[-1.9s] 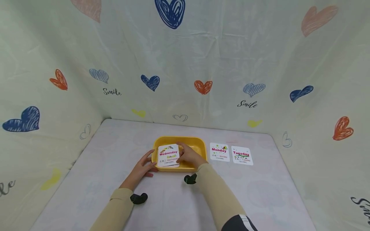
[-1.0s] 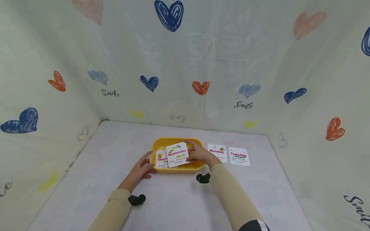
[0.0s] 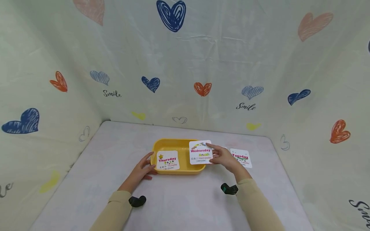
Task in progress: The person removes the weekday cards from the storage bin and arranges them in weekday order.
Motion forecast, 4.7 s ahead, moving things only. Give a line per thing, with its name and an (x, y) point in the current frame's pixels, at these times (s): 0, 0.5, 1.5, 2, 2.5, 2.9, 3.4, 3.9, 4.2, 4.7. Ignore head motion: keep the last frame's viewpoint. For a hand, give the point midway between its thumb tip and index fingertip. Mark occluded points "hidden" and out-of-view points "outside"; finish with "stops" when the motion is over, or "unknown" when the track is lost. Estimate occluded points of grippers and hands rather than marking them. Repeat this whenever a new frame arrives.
white Wednesday card: (201, 152) (212, 154) (231, 163) (241, 163) (253, 160) (261, 160) (264, 161) stops
right hand: (207, 153) (219, 157) (237, 165) (249, 166) (262, 166) (271, 166) (272, 167) stops

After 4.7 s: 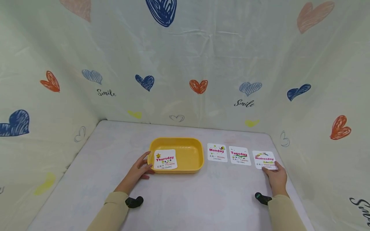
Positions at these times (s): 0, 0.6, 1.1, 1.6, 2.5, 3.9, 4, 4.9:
right hand: (272, 167) (273, 165) (273, 165) (275, 164) (241, 156) (187, 155) (183, 155) (171, 156)

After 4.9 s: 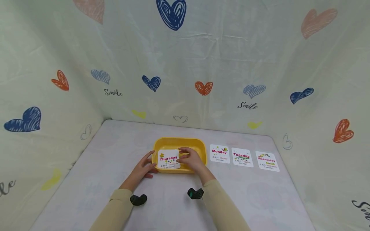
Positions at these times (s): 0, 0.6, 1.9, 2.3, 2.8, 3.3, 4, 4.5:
white Thursday card: (169, 159) (169, 159) (169, 159) (169, 158) (169, 156) (168, 155) (168, 154) (173, 150)

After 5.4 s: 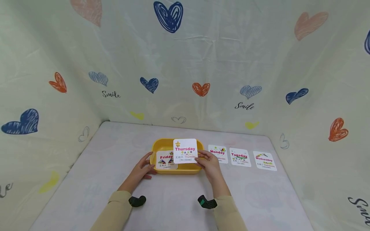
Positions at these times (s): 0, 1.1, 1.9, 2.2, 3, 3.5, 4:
white Thursday card: (186, 151) (214, 165) (221, 175) stops
right hand: (195, 156) (223, 173) (232, 182) (232, 182) (228, 181) stops

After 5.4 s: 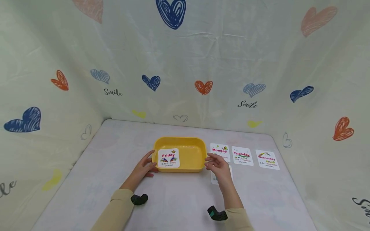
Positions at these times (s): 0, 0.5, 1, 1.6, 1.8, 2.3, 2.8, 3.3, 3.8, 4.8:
right hand: (206, 160) (188, 157) (177, 154) (172, 157) (172, 158) (171, 159) (172, 159) (174, 157) stops

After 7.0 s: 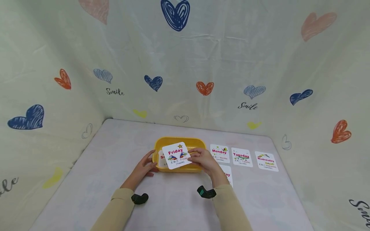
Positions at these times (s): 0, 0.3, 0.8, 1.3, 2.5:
white Friday card: (177, 155) (181, 158) (195, 162) (212, 165) (243, 178)
right hand: (187, 156) (191, 159) (203, 167) (221, 170) (254, 185)

